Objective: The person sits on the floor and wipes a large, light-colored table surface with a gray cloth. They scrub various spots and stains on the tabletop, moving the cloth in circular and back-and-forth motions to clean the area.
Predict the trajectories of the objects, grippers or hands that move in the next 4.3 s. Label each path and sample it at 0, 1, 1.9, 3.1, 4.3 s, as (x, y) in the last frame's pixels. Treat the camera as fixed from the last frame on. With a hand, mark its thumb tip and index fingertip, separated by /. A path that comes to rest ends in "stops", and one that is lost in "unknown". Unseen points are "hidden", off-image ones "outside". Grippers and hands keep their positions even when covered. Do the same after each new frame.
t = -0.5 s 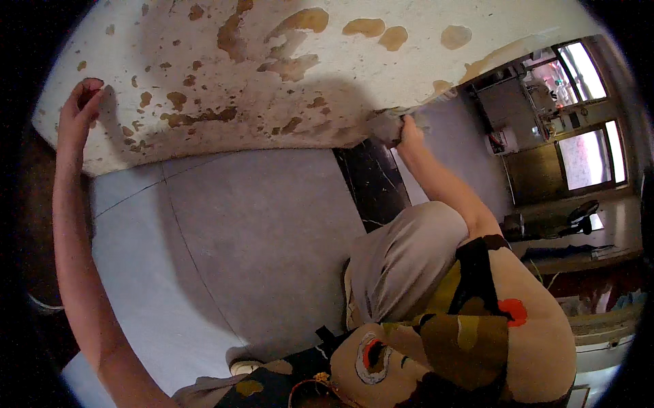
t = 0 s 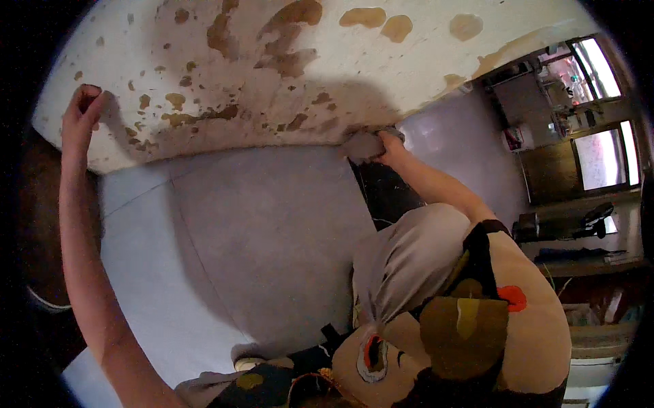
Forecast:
gray cloth: (366, 146) (369, 133) (326, 159) (377, 132) (318, 37)
left hand: (101, 89)/(101, 88) (94, 93)/(92, 93) (101, 95)/(99, 87) (107, 101)/(106, 84) (327, 2)/outside
right hand: (377, 128)/(374, 128) (380, 120)/(378, 116) (343, 128)/(340, 128) (393, 109)/(376, 106) outside

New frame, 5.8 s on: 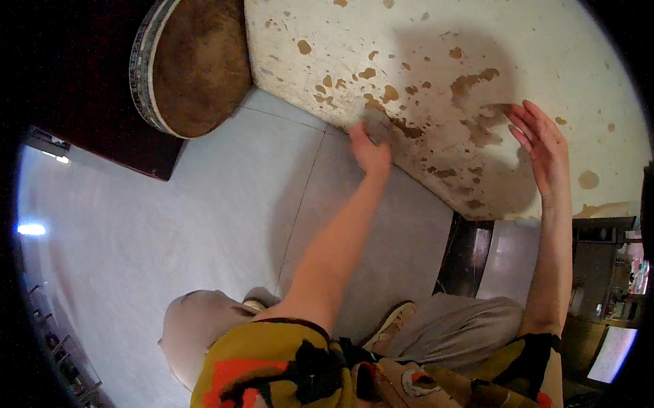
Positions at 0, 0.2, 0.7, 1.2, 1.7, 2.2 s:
gray cloth: (377, 126) (373, 134) (384, 140) (340, 113) (359, 97) (370, 102)
left hand: (376, 131)/(354, 113) (369, 122)/(343, 114) (386, 140)/(363, 125) (350, 115)/(326, 109) (372, 105)/(343, 89) (378, 109)/(354, 97)
right hand: (541, 116)/(524, 99) (540, 117)/(523, 101) (541, 120)/(526, 106) (538, 120)/(524, 104) (541, 122)/(529, 108) (523, 115)/(513, 102)

